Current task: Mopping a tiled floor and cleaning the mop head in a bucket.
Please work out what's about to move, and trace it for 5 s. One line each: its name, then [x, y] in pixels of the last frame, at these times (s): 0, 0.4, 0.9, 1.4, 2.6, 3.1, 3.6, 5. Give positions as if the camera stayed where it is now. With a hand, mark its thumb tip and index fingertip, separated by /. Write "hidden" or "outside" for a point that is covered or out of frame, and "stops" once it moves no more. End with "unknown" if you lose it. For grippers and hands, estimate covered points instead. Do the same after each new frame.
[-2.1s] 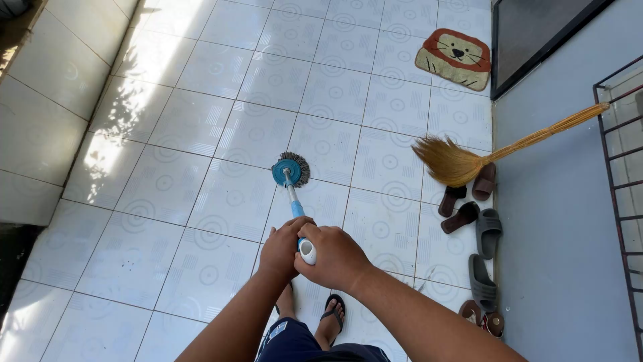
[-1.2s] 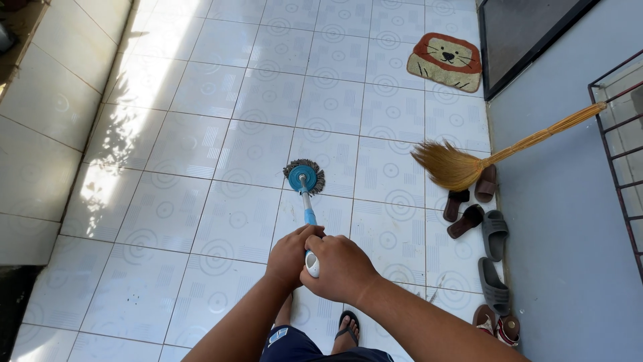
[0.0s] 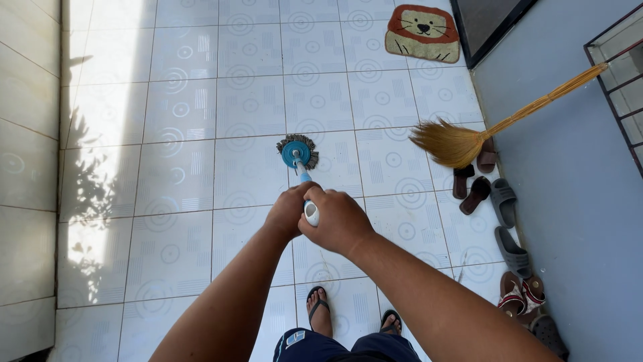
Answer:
blue and white spin mop: [302, 173] [313, 186] [314, 191] [329, 198] [357, 263] [390, 295] [395, 313] [352, 227]
left hand: [316, 216]/[318, 194] [326, 237]/[326, 211] [327, 240]/[326, 220] [347, 244]/[349, 226] [384, 315]/[384, 281] [424, 332]/[419, 316] [440, 352]/[436, 334] [364, 281]/[375, 257]
right hand: [303, 222]/[311, 201] [314, 248]/[318, 222] [315, 261]/[318, 236] [335, 260]/[341, 235] [364, 359]/[382, 305] outside/[417, 339] outside/[435, 357] [364, 295]/[367, 275]

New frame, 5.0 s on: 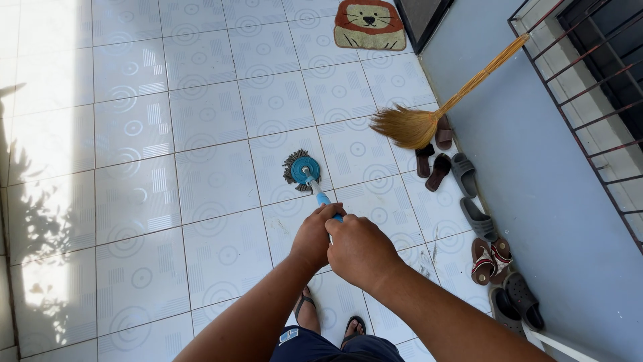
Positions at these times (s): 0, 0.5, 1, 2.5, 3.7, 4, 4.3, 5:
blue and white spin mop: [318, 193] [328, 185] [322, 183] [324, 122] [295, 124] [270, 108] [272, 108] [295, 113]
left hand: [339, 242]/[345, 218] [347, 230]/[346, 202] [333, 231]/[340, 210] [341, 165]/[341, 147] [315, 164]/[316, 148] [292, 152]/[285, 131] [298, 152]/[293, 136] [305, 161]/[308, 149]
right hand: [337, 247]/[338, 231] [333, 237]/[335, 220] [331, 243]/[332, 219] [354, 159]/[350, 148] [329, 163]/[326, 154] [283, 151]/[279, 129] [276, 143]/[283, 128] [282, 148]/[291, 138]

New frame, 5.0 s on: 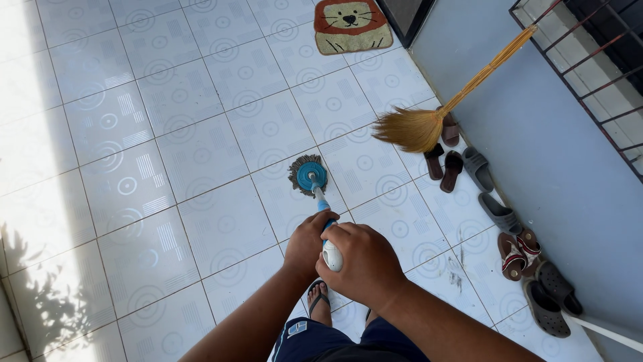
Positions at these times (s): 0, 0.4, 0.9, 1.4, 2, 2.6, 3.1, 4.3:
blue and white spin mop: [320, 197] [323, 188] [342, 190] [345, 195] [365, 193] [388, 200] [403, 199] [455, 163]
left hand: [337, 243]/[337, 226] [332, 231]/[330, 205] [340, 248]/[338, 204] [327, 240]/[327, 212] [353, 254]/[358, 208] [372, 261]/[393, 236] [385, 254]/[401, 230] [440, 217]/[451, 205]
right hand: [321, 260]/[326, 240] [317, 251]/[321, 227] [332, 245]/[339, 225] [328, 249]/[333, 229] [354, 257]/[360, 236] [369, 270]/[377, 245] [373, 262]/[384, 238] [439, 228]/[446, 204]

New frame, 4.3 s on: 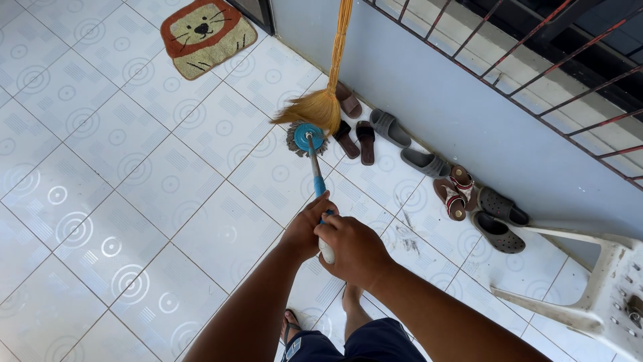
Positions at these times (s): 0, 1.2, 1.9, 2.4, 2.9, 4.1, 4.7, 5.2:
blue and white spin mop: [318, 176] [325, 159] [293, 143] [263, 146] [244, 146] [134, 205] [92, 251] [97, 223]
left hand: [331, 233]/[336, 216] [343, 204]/[343, 187] [316, 188]/[314, 171] [287, 193]/[288, 172] [273, 189]/[274, 171] [183, 234]/[174, 215] [163, 285]/[131, 272] [157, 285]/[132, 281]
right hand: [322, 259]/[319, 230] [353, 223]/[343, 202] [318, 205]/[306, 184] [286, 207]/[278, 186] [276, 208]/[263, 188] [183, 246]/[160, 235] [156, 288]/[141, 282] [171, 243]/[153, 241]

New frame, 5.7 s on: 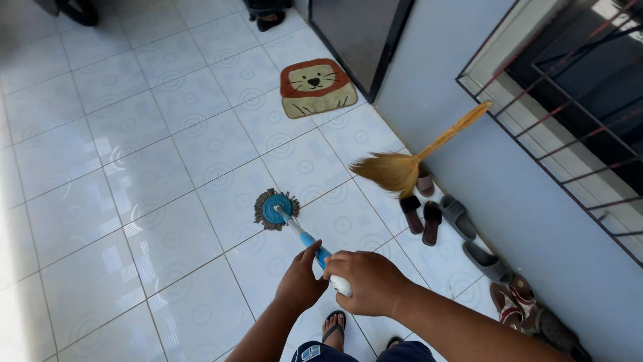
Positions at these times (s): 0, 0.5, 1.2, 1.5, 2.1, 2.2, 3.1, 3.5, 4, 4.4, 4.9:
blue and white spin mop: [302, 233] [443, 272] outside outside hidden hidden hidden hidden hidden hidden hidden
left hand: [327, 280]/[318, 241] [462, 296]/[472, 278] outside outside outside unknown
right hand: [342, 295]/[331, 280] [505, 320]/[517, 289] outside outside unknown

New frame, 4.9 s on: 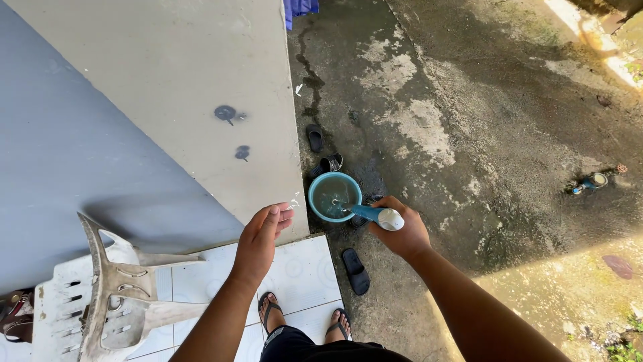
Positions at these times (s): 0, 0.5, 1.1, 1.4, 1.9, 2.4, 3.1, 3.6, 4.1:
blue and white spin mop: [359, 210] [363, 207] [365, 205] [372, 204] [380, 199] [376, 183] [371, 164] [370, 191] [368, 204]
left hand: [273, 209]/[289, 207] [275, 215]/[289, 212] [251, 208]/[274, 195] [244, 207]/[267, 194] [247, 209]/[269, 196] [246, 206]/[266, 194] [243, 206]/[267, 196] stops
right hand: [369, 226]/[376, 209] [378, 220]/[384, 206] [375, 215]/[382, 197] [375, 213]/[385, 196] [391, 192]/[397, 189] [389, 168]/[393, 164] [388, 143]/[394, 139] [381, 186]/[387, 178] [376, 207]/[382, 198]

